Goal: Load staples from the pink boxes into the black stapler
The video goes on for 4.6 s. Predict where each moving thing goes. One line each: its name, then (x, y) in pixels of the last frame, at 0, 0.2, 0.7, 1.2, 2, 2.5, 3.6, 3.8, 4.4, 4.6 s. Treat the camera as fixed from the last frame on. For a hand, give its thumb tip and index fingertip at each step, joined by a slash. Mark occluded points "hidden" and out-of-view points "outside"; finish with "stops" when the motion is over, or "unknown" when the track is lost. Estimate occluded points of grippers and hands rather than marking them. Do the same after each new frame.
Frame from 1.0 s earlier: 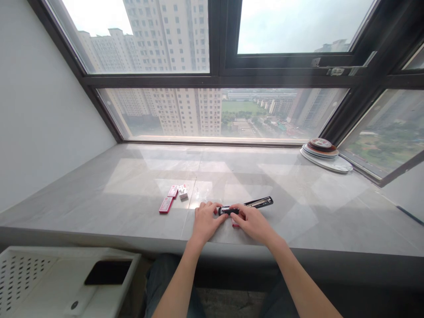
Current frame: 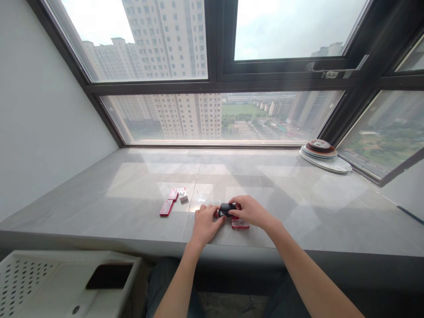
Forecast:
black stapler: (229, 209) (242, 209) (248, 214) (241, 214) stops
pink staple box: (240, 223) (240, 223) (226, 217) (236, 225) stops
pink staple box: (166, 208) (166, 208) (166, 208) (168, 206) (234, 218) stops
pink staple box: (174, 194) (174, 194) (174, 194) (174, 194) (174, 194) (173, 199) (215, 215) (233, 216) stops
left hand: (222, 216)/(222, 210) (221, 222)/(237, 212) (223, 226)/(224, 202) (177, 204)/(168, 199) (240, 233)/(241, 212) (173, 203)/(175, 193) (222, 226)/(220, 207) (241, 230)/(238, 207) (223, 210)/(220, 196) (185, 188)/(182, 188)
right hand: (233, 212)/(232, 210) (242, 207)/(243, 204) (250, 210)/(245, 206) (246, 210)/(246, 204) (242, 214)/(241, 208) (243, 214)/(242, 208) (242, 214)/(241, 208) (242, 214)/(241, 208) (246, 216)/(247, 208) (241, 230)/(249, 208)

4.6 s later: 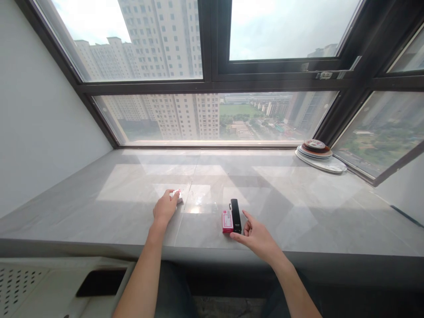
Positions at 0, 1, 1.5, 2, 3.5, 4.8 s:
black stapler: (236, 216) (234, 216) (270, 206) (289, 203) stops
pink staple box: (228, 231) (224, 232) (267, 221) (285, 217) stops
pink staple box: (228, 229) (225, 229) (267, 218) (284, 214) stops
pink staple box: (227, 220) (225, 220) (266, 211) (282, 208) stops
small white patterned box: (178, 197) (224, 204) (260, 197) (275, 194) stops
left hand: (179, 191)/(176, 190) (222, 202)/(222, 203) (271, 198)/(268, 197) (265, 201)/(262, 193) (216, 220)/(217, 205) (216, 219)/(217, 205)
right hand: (235, 234)/(244, 211) (230, 234)/(228, 216) (271, 224)/(268, 216) (295, 216)/(302, 196) (235, 220)/(235, 204) (290, 197)/(286, 200)

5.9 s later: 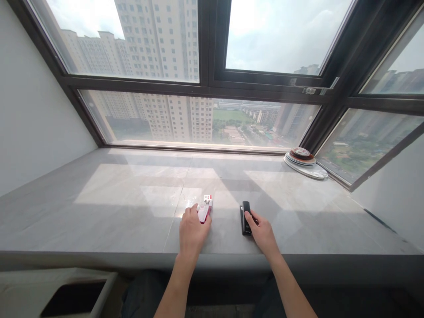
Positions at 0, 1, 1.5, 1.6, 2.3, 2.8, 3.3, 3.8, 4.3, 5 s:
black stapler: (246, 217) (246, 218) (240, 215) (233, 214) (234, 213) (237, 213) (237, 213) (237, 213) (237, 213) (219, 212)
pink staple box: hidden hidden (225, 227) (226, 229) (225, 228) (227, 229) (216, 230) (216, 230) (227, 227) (228, 229)
pink staple box: (201, 215) (184, 203) stops
pink staple box: (203, 213) (169, 221) stops
left hand: (207, 215)/(198, 204) (206, 216)/(207, 210) (225, 233)/(225, 221) (226, 236)/(229, 221) (216, 235)/(218, 225) (214, 236)/(216, 228) (215, 236)/(216, 226) (213, 235)/(214, 224) (220, 226)/(221, 225) (226, 228)/(221, 226)
right hand: (248, 213)/(245, 211) (244, 217)/(246, 211) (246, 216)/(239, 207) (239, 216)/(231, 208) (259, 208)/(253, 216) (240, 223)/(242, 230) (216, 213)/(217, 215) (223, 229)/(221, 231) (242, 225)/(243, 230) (220, 215)/(219, 211)

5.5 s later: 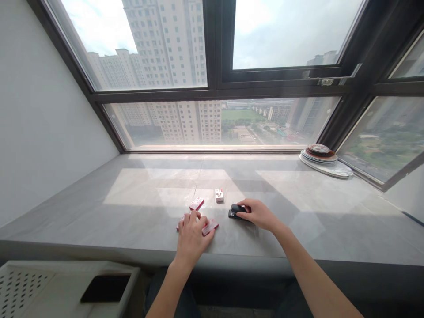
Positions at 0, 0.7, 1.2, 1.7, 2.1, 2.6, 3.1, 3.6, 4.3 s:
black stapler: (239, 212) (248, 215) (237, 218) (203, 215) (184, 209) stops
pink staple box: (210, 228) (219, 211) hidden hidden hidden (175, 216) stops
pink staple box: (181, 225) hidden hidden hidden hidden (167, 214) stops
small white patterned box: (219, 195) (219, 195) (228, 205) (195, 204) (176, 200) stops
left hand: (212, 227)/(209, 226) (222, 209)/(214, 192) (229, 216)/(228, 203) (198, 215)/(201, 205) (178, 208)/(181, 200) (220, 216)/(224, 213) (230, 221)/(230, 206) unknown
right hand: (241, 214)/(238, 209) (244, 208)/(247, 213) (238, 214)/(234, 211) (204, 213)/(202, 205) (185, 208)/(185, 200) (244, 215)/(241, 204) (246, 222)/(246, 207) unknown

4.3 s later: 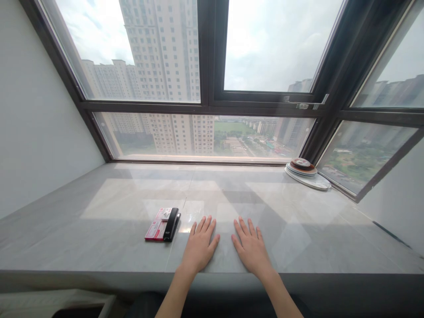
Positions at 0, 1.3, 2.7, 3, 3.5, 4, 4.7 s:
black stapler: (172, 224) (172, 224) (172, 224) (172, 224) (172, 224) (182, 227) (223, 223)

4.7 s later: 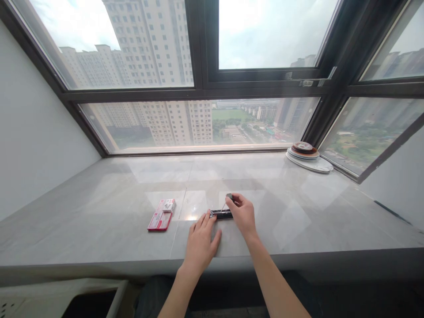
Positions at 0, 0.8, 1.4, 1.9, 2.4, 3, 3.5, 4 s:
black stapler: (223, 211) (231, 210) (231, 210) (231, 210) (231, 210) (233, 215) stops
pink staple box: (164, 222) (205, 230) (230, 229) (224, 230) (232, 232) stops
left hand: (218, 231)/(218, 217) (203, 236)/(206, 225) (220, 236)/(221, 218) (220, 237)/(221, 219) (221, 228)/(222, 226) (217, 227)/(215, 220) stops
right hand: (230, 200)/(229, 198) (236, 230)/(234, 235) (240, 225)/(240, 226) (234, 226)/(234, 226) (240, 237)/(239, 228) (221, 220)/(220, 219) (221, 220)/(223, 220) (245, 210)/(242, 206)

